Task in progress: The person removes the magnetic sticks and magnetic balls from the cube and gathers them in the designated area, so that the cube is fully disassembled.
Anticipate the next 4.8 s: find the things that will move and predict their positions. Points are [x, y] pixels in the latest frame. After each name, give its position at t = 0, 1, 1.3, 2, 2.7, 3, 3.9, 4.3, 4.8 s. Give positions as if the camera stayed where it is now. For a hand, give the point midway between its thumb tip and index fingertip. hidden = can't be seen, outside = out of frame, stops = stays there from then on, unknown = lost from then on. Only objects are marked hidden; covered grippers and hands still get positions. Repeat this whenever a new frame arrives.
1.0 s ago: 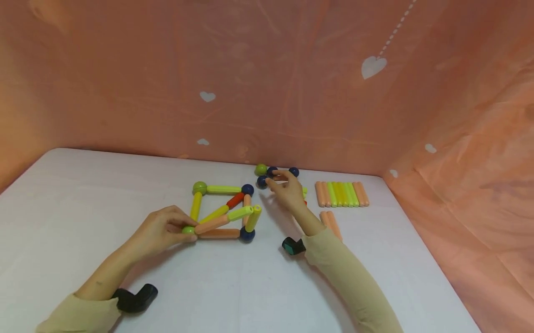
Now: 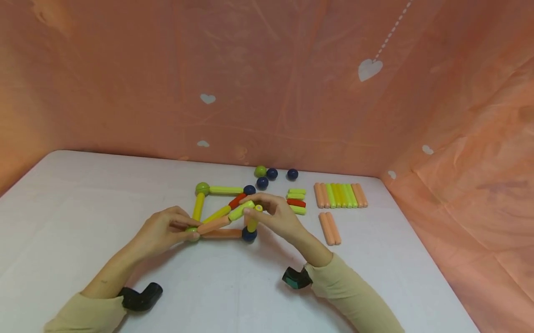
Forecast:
short lime magnetic stick: [241, 210] [295, 211] stops
long yellow magnetic stick: [254, 221] [254, 221] [254, 221] [254, 221] [254, 217] [262, 211] [315, 208] [336, 213] [343, 228]
right hand: [240, 207] [294, 211] [297, 213] [287, 210] [246, 227] [250, 224] [310, 217] [332, 219] [338, 231]

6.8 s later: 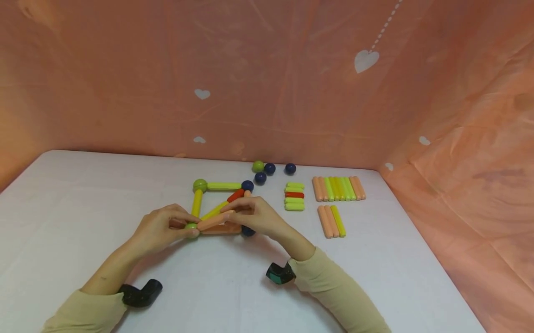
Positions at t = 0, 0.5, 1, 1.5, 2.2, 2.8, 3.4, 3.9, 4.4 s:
long peach magnetic stick: [215, 220] [234, 215] [263, 214] [290, 214] [329, 208] [351, 212] [345, 221] stops
left hand: [196, 229] [197, 230] [197, 230] [198, 230] [197, 230] [197, 231] [197, 231] [203, 227] [220, 229]
right hand: [220, 215] [242, 212] [268, 211] [295, 211] [336, 207] [356, 213] [347, 220] [299, 207] [261, 218]

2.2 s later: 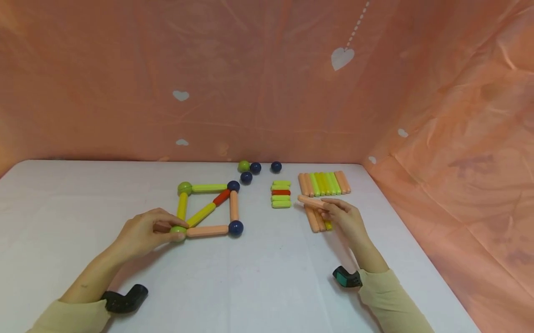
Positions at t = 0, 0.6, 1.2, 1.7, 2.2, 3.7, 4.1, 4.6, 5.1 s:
magnetic stick-and-ball structure: [208, 206] [208, 206] [208, 206] [209, 205] [209, 205] [196, 206] stops
long peach magnetic stick: [315, 203] [335, 206] [329, 214] stops
dark blue magnetic ball: [235, 228] [235, 228] [235, 228] [235, 228] [235, 228] [229, 228] [248, 211] [258, 180] [257, 174]
green magnetic ball: [179, 232] [179, 232] [179, 232] [179, 231] hidden hidden hidden hidden [165, 236]
left hand: [183, 233] [183, 233] [183, 233] [189, 229] [206, 230] [196, 237] [194, 238] [190, 238] [176, 238]
right hand: [321, 202] [341, 207] [333, 214] [285, 204] [248, 217] [221, 233] [237, 208] [255, 179] [255, 176]

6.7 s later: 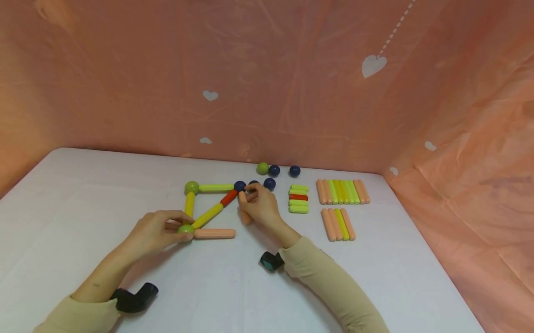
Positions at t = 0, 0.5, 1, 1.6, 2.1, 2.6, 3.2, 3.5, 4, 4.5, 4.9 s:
long peach magnetic stick: [244, 208] [250, 203] [265, 205] [309, 213] [342, 214] [359, 221] [359, 228] stops
right hand: [238, 196] [241, 192] [257, 194] [301, 198] [334, 199] [350, 209] [342, 207] [311, 202] [251, 214] [218, 228] [210, 231]

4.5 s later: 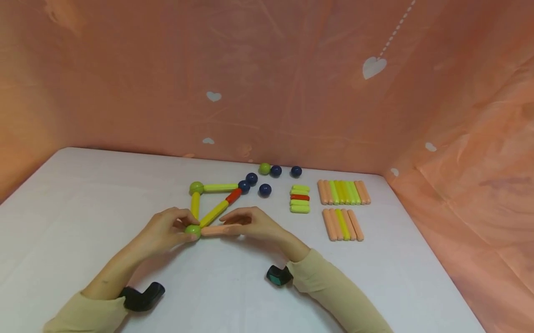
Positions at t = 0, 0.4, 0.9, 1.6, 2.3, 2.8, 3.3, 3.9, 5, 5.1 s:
magnetic stick-and-ball structure: [213, 203] [213, 203] [212, 203] [211, 203] [211, 203] [211, 203] [212, 203] [214, 207] [213, 211] [212, 214]
long peach magnetic stick: [221, 229] [221, 230] [245, 224] [296, 214] [343, 212] [364, 219] [363, 225] hidden [362, 225] [362, 225]
green magnetic ball: [193, 231] [193, 231] [194, 232] [194, 231] [193, 232] [193, 232] [194, 233] [201, 240] [211, 248] [213, 251]
left hand: [195, 234] [195, 234] [195, 235] [195, 235] [195, 236] [195, 236] [195, 236] [202, 242] [203, 218] [203, 221]
right hand: [220, 227] [213, 230] [236, 224] [284, 209] [337, 205] [360, 213] [358, 213] [316, 200] [208, 249] [207, 249]

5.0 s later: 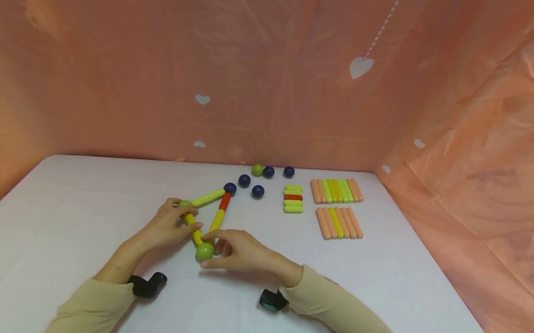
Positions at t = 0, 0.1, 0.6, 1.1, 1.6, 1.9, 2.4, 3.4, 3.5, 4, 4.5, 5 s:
green magnetic ball: [204, 252] [206, 255] [241, 235] [249, 235] [255, 226] [268, 203] [271, 180] [260, 180] stops
long yellow magnetic stick: [217, 222] [215, 224] [220, 219] [227, 222] [227, 221] [227, 221] [227, 221] [227, 221] [227, 221] [227, 221] [226, 221] [228, 217]
left hand: [196, 222] [196, 225] [195, 238] [202, 242] [201, 241] [197, 239] [191, 241] stops
right hand: [202, 253] [201, 253] [230, 240] [238, 238] [245, 222] [260, 202] [266, 180] [259, 177] [261, 176] [245, 192] [216, 213] [216, 215]

